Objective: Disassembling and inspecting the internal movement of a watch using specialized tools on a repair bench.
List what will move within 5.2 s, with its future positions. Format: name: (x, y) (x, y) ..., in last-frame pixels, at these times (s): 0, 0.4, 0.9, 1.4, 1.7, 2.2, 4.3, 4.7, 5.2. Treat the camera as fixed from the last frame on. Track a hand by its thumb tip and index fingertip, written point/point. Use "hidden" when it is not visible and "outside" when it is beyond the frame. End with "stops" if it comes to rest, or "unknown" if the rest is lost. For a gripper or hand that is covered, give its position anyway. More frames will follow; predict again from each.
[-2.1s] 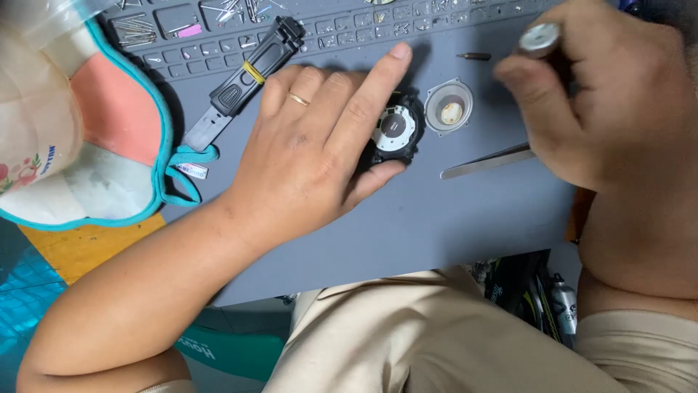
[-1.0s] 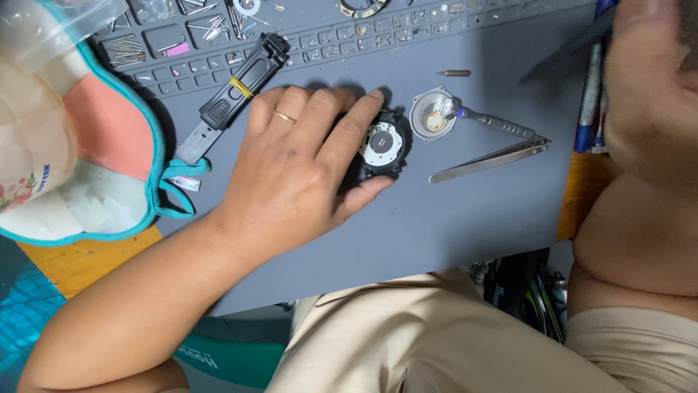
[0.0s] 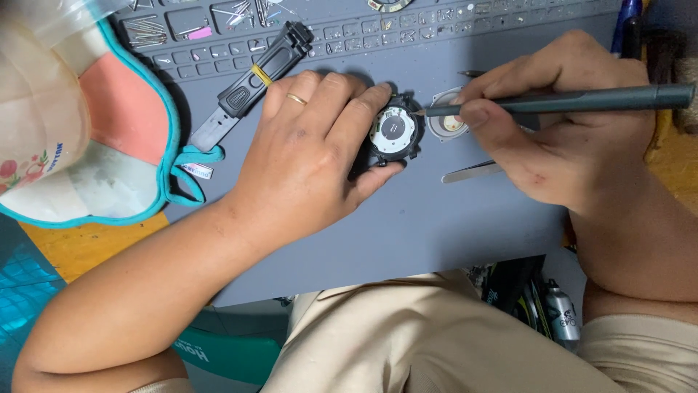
dark gray precision screwdriver: (567, 102) (577, 120) (618, 65) (560, 49) outside (500, 77) outside (442, 172) (634, 100)
black watch case: (394, 130) (395, 131) (399, 126) (411, 134) (407, 135) (407, 129) (414, 136) (405, 133) (393, 162)
round white watch movement: (393, 129) (398, 137) (398, 127) (414, 138) (409, 140) (409, 133) (415, 140) (406, 150) (393, 163)
small screwdriver bit: (421, 112) (421, 131) (421, 163) (445, 106) (462, 64) outside stops
left hand: (401, 167)/(384, 90) (411, 164)/(398, 117) (414, 159)/(392, 159) (423, 174)/(418, 115) (415, 165)/(413, 115) (413, 152)/(412, 108) (418, 163)/(426, 119) (407, 157)/(391, 156) (380, 149)/(405, 133)
right hand: (463, 106)/(468, 92) (481, 130)/(498, 108) (653, 31)/(648, 34) (531, 35)/(524, 28) outside/(518, 1) (495, 89)/(492, 66) outside (466, 143)/(422, 139) (634, 97)/(536, 102)

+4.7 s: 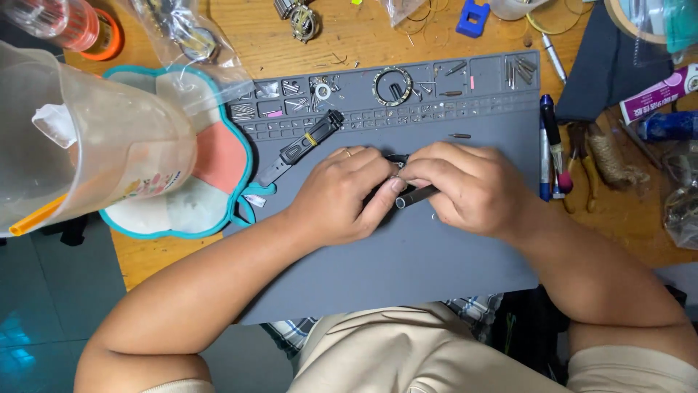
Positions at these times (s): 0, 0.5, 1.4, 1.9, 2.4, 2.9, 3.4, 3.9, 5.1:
dark gray precision screwdriver: (423, 193) (519, 137) (496, 155) (464, 172) (476, 153) (477, 133) (482, 169) (483, 170) (474, 128)
black watch case: (395, 166) (386, 181) (384, 173) (384, 167) (386, 169) (389, 169) (387, 170) stops
small screwdriver bit: hidden (389, 164) (399, 156) (387, 156) (395, 156) (400, 173) (402, 160) (398, 160) (404, 162)
left hand: (397, 182)/(388, 184) (377, 171)/(393, 164) (392, 186)/(375, 153) (393, 201)/(392, 175) (360, 191)/(393, 174) (388, 185)/(382, 146) (395, 193)/(375, 150) (396, 196)/(372, 156) (393, 197)/(370, 158)
right hand: (439, 174)/(407, 171) (511, 134)/(472, 142) (455, 166)/(446, 145) (418, 176)/(420, 156) (431, 159)/(427, 151) (431, 152)/(426, 155) (428, 177)/(429, 162) (424, 168)/(424, 158) (440, 123)/(444, 144)

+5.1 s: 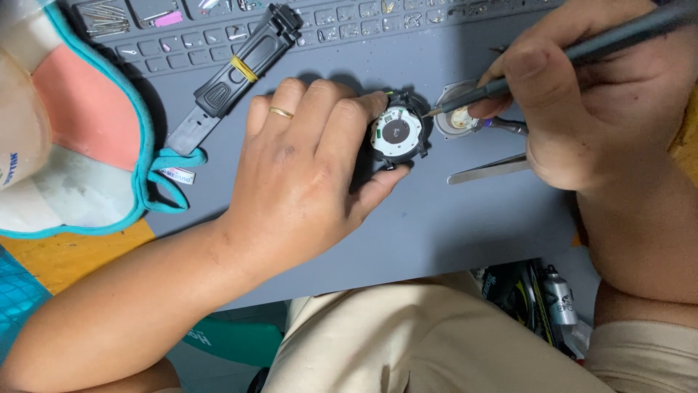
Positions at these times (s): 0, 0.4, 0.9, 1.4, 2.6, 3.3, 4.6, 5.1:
dark gray precision screwdriver: (578, 55) (571, 50) (569, 47) (567, 128) (557, 173) (557, 100) (573, 79) (459, 122)
black watch case: (397, 130) (396, 132) (396, 130) (398, 134) (388, 134) (388, 133) (386, 132) (381, 133)
round white watch movement: (396, 131) (394, 132) (395, 131) (399, 136) (386, 135) (385, 134) (384, 134) (325, 62)
small screwdriver bit: (431, 112) (427, 118) (428, 110) (429, 143) (415, 130) (415, 114) (419, 122) (408, 16)
left hand: (406, 168)/(373, 104) (407, 169)/(372, 103) (406, 168)/(372, 103) (382, 173)/(402, 90) (418, 177)/(342, 129) (419, 170)/(339, 129) (403, 159)/(380, 94) (329, 101)/outside
right hand: (513, 43)/(503, 81) (508, 42)/(491, 88) (510, 37)/(499, 70) (486, 153)/(498, 128) (435, 192)/(460, 139) (466, 99)/(464, 90) (509, 78)/(492, 79) (400, 183)/(422, 142)

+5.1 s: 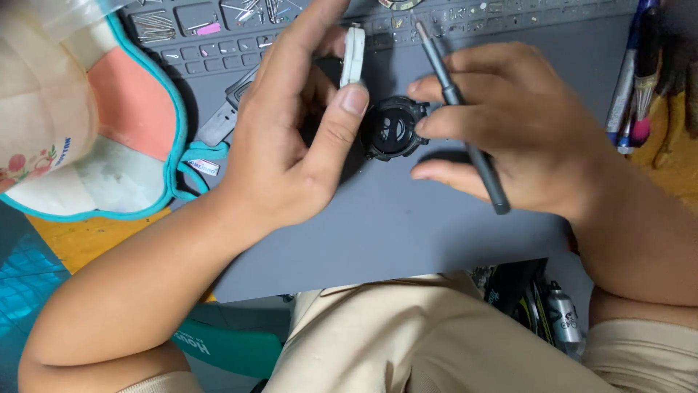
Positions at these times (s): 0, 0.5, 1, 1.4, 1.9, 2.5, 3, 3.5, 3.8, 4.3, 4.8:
dark gray precision screwdriver: (462, 118) (466, 113) (504, 111) (563, 152) (545, 115) (567, 96) (531, 144) (536, 119) (537, 114) (540, 132) (550, 156)
black watch case: (394, 128) (398, 123) (411, 132) (400, 116) (402, 121) (384, 72) (401, 110) (411, 120) (411, 119) (398, 94) (391, 81)
round white watch movement: (352, 59) (349, 79) (344, 71) stops
black cut-out watch dial: (394, 128) (398, 123) (411, 130) (400, 116) (398, 109) (394, 99) hidden hidden hidden (409, 117) (409, 117)
thin black spacer ring: hidden hidden hidden hidden hidden hidden (400, 111) (410, 122) (409, 127) (397, 153) (374, 143)
small screwdriver bit: (420, 27) (432, 20) (490, 7) (424, 123) (411, 140) (445, 108) (400, 112) (398, 128) (405, 145) (401, 140) (424, 135)
left hand: (353, 92)/outside (351, 116)/(361, 45) (407, 173)/(419, 79) (398, 156)/(411, 68) (396, 162)/(414, 73) (372, 123)/(375, 41) (385, 137)/(401, 64) (389, 151)/(413, 76) (380, 155)/(418, 74) (370, 122)/(398, 51) (366, 117)/(371, 30)
right hand: (409, 174)/(430, 135) (423, 147)/(440, 124) (444, 166)/(457, 129) (577, 159)/(498, 118) (589, 65)/(497, 106) (658, 51)/(524, 82) (519, 161)/(485, 116) (520, 95)/(481, 100) (538, 80)/(489, 102) (515, 120)/(475, 115) (555, 148)/(524, 139)

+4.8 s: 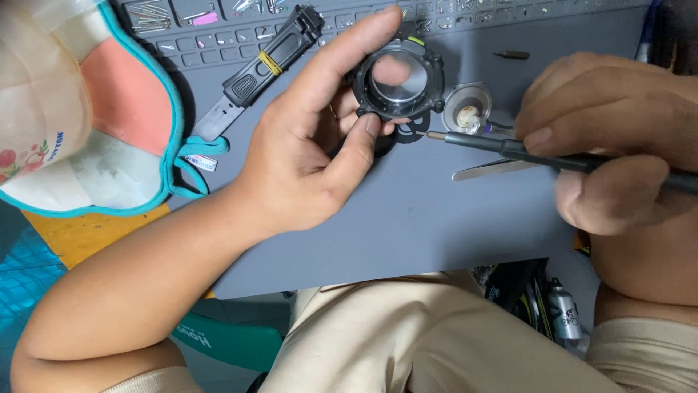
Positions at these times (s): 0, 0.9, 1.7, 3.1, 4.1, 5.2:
dark gray precision screwdriver: (567, 159) (595, 110) (492, 140) (481, 126) (487, 119) (489, 120)
black watch case: (399, 79) (406, 112) (426, 172) (416, 148) (419, 142) (419, 150)
small screwdriver bit: (433, 135) (518, 55) (468, 33) (471, 5) (476, 1) (459, 6)
left hand: (373, 116)/(380, 25) (381, 117)/(408, 74) (399, 186)/(412, 108) (409, 162)/(380, 131) (402, 153)/(418, 95) (400, 152)/(390, 148)
right hand: (573, 152)/(540, 141) (584, 180)/(623, 174) (455, 187)/(454, 174) (442, 151)/(450, 124) (444, 148)/(453, 143) (427, 163)/(465, 133)

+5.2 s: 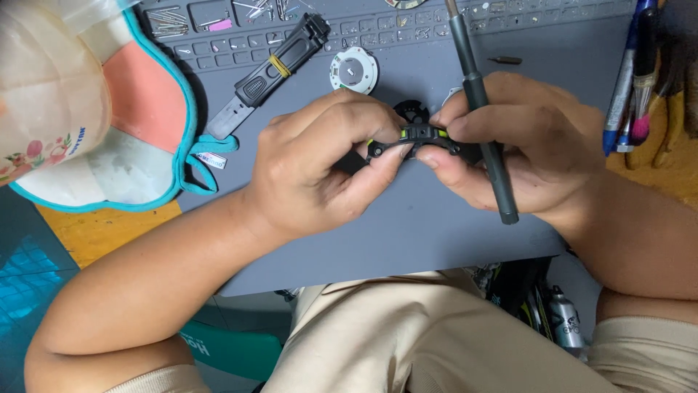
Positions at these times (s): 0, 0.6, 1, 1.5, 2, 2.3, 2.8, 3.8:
dark gray precision screwdriver: (481, 112) (508, 107) (509, 106) (504, 109) (509, 104) (502, 110) (599, 90) (655, 63)
black watch case: (417, 139) (437, 131) (441, 133) (440, 134) (441, 132) (434, 136) (385, 129) (296, 118)
small screwdriver bit: (452, 8) (446, 9) (443, 10) (429, 26) (424, 31) (430, 20) hidden hidden
left hand: (399, 140)/(390, 137) (405, 151)/(394, 81) (411, 157)/(433, 87) (418, 166)/(433, 98) (421, 167)/(431, 102) (422, 175)/(427, 117) (340, 143)/(337, 126) (415, 192)/(404, 137)
right hand: (424, 154)/(459, 124) (459, 115)/(487, 100) (469, 108)/(485, 93) (467, 108)/(481, 97) (470, 104)/(482, 93) (459, 117)/(473, 103) (580, 51)/(567, 32) (604, 72)/(616, 30)

